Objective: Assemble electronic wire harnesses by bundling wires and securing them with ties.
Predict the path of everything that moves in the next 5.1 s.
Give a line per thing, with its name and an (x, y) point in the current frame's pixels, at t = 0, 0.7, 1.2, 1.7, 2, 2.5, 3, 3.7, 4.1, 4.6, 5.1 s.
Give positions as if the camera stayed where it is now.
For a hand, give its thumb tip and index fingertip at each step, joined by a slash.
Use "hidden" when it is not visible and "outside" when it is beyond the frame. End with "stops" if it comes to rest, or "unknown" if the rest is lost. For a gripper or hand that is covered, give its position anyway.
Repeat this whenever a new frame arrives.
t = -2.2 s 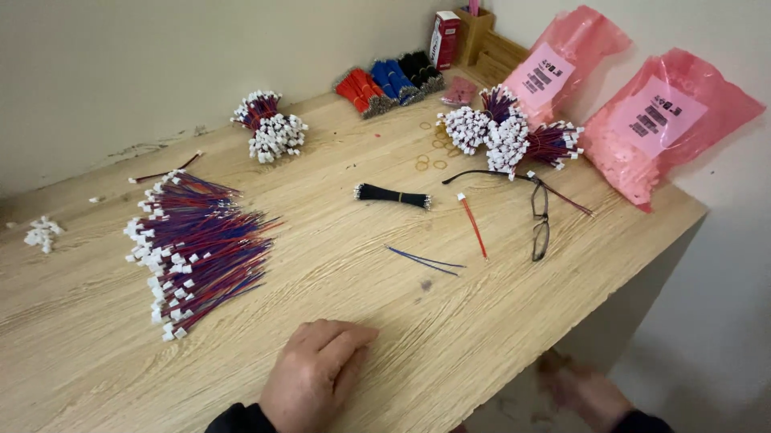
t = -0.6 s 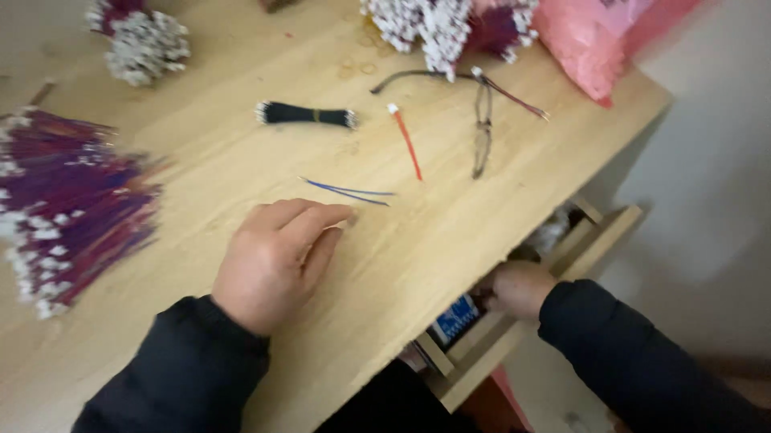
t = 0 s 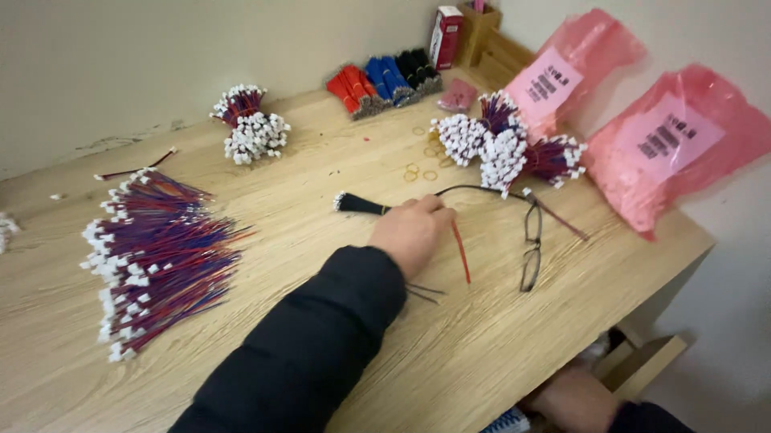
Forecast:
metal tweezers: hidden hidden hidden (545, 339) (361, 291) (225, 267) (226, 344) (262, 300) (219, 308) (209, 335) (208, 339)
red wire with white connector: (461, 250) (465, 225) (267, 317) (225, 374) (210, 368) (184, 371) (126, 356) (177, 389) (173, 404) stops
left hand: (442, 226)/(449, 220) (437, 218)/(438, 221) (239, 301)/(245, 281) (210, 343)/(211, 326) (195, 343)/(198, 325) (182, 351)/(179, 325) (162, 342)/(168, 320) (167, 344)/(182, 322) (168, 351)/(180, 331) (174, 356)/(184, 335) (182, 354)/(191, 334)
right hand: (522, 396)/(515, 392) (714, 384)/(683, 370) unknown

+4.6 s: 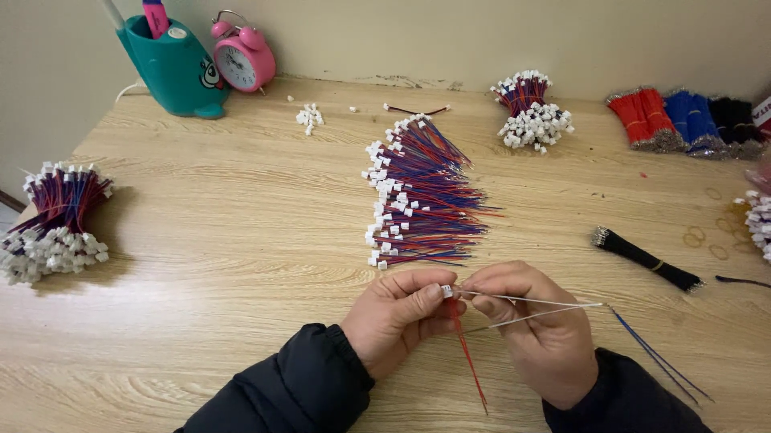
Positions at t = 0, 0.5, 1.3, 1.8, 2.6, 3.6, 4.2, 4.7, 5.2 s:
metal tweezers: (532, 307) (525, 309) (532, 308) (523, 312) (528, 306) (526, 309) (499, 313) (529, 307) (522, 305)
red wire with white connector: (466, 349) (463, 347) (463, 353) (463, 353) (460, 357) stops
right hand: (479, 301)/(477, 294) (474, 303)/(471, 296) (479, 300)/(477, 295) (475, 303)/(470, 294) (476, 298)/(475, 297) (473, 301)/(473, 296) (470, 307)/(461, 302) (475, 300)/(474, 294) (473, 298)/(468, 299)

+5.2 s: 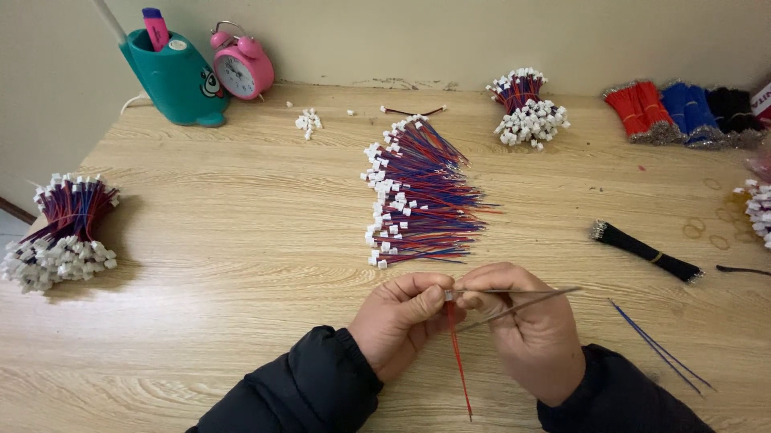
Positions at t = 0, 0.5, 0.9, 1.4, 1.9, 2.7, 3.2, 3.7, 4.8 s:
metal tweezers: (518, 300) (524, 291) (529, 294) outside hidden hidden hidden hidden hidden
red wire with white connector: (459, 357) (462, 357) (460, 354) (451, 340) (454, 344) (461, 345) (495, 332) (500, 328) (455, 282)
left hand: (438, 294)/(444, 283) (437, 293)/(446, 282) (438, 289)/(447, 279) (413, 279)/(422, 263) (408, 273)/(419, 257) (412, 270)/(424, 256) (438, 279)/(446, 262) (445, 280)/(450, 267) (418, 263)/(417, 267)
right hand: (469, 294)/(465, 294) (472, 290)/(472, 285) (479, 292)/(481, 286) outside outside outside outside unknown

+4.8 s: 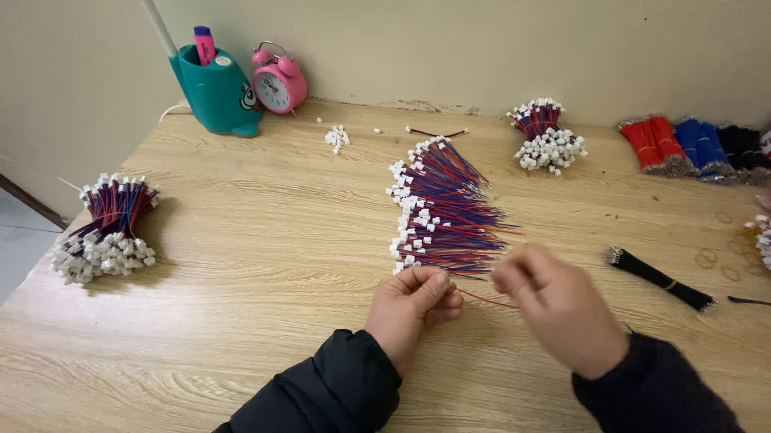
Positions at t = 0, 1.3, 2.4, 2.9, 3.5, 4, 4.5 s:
red wire with white connector: (484, 298) hidden (495, 370) stops
single red wire: (496, 274) (489, 270) (465, 290) (457, 293) (455, 296) (456, 299) (470, 310)
left hand: (445, 278)/(443, 282) (374, 133)/(376, 136) (439, 297)/(447, 282) (433, 295)/(440, 281) (434, 295)/(444, 283) (437, 297)/(446, 287) (439, 300)/(443, 294)
right hand: (507, 273)/(501, 279) (494, 272)/(491, 273) (476, 294)/(473, 289) (467, 298)/(466, 298) (465, 299)/(463, 302) (465, 301)/(467, 304) (452, 306)/(451, 309)

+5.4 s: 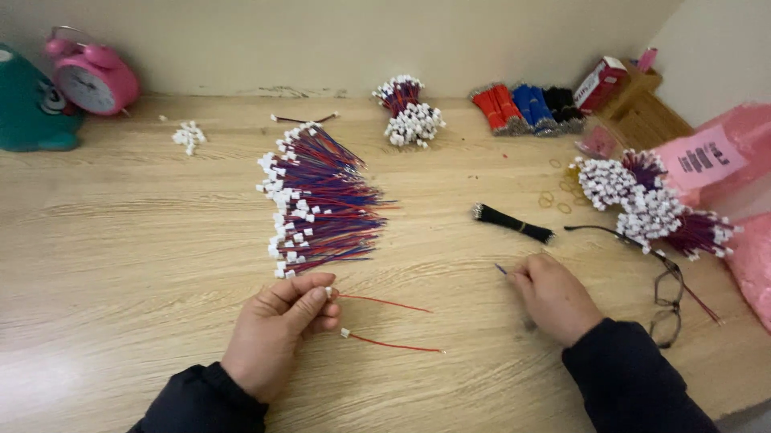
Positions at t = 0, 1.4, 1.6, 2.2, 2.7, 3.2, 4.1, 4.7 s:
single red wire: (383, 302) (355, 294) (354, 295) (356, 293) (352, 292) stops
pair of loose blue wires: (506, 272) (364, 279) (362, 279) (363, 270) (364, 272) stops
right hand: (511, 274)/(518, 283) (361, 289)/(365, 290) (359, 288)/(362, 291) (359, 279)/(365, 284) (357, 281)/(378, 290) (356, 283)/(379, 294) (354, 285)/(367, 294) (351, 287)/(377, 299)

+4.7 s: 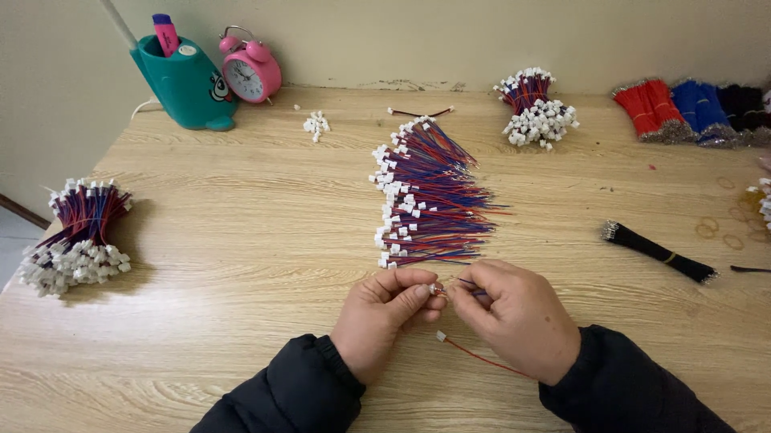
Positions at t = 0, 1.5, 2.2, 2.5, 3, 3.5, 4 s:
red wire with white connector: (483, 358) (483, 358) (473, 346) (448, 304) (443, 293) stops
pair of loose blue wires: (471, 285) (466, 286) (465, 267) (454, 279) (454, 284) (467, 287) (471, 289)
left hand: (428, 292)/(434, 282) (425, 284)/(430, 275) (450, 340)/(444, 331) (435, 302)/(434, 301) (425, 283)/(430, 278) (428, 288)/(434, 280) (430, 289)/(435, 281)
right hand: (453, 291)/(479, 309) (448, 284)/(456, 297) (470, 267)/(472, 272) (457, 282)/(455, 286) (457, 288)/(459, 297) stops

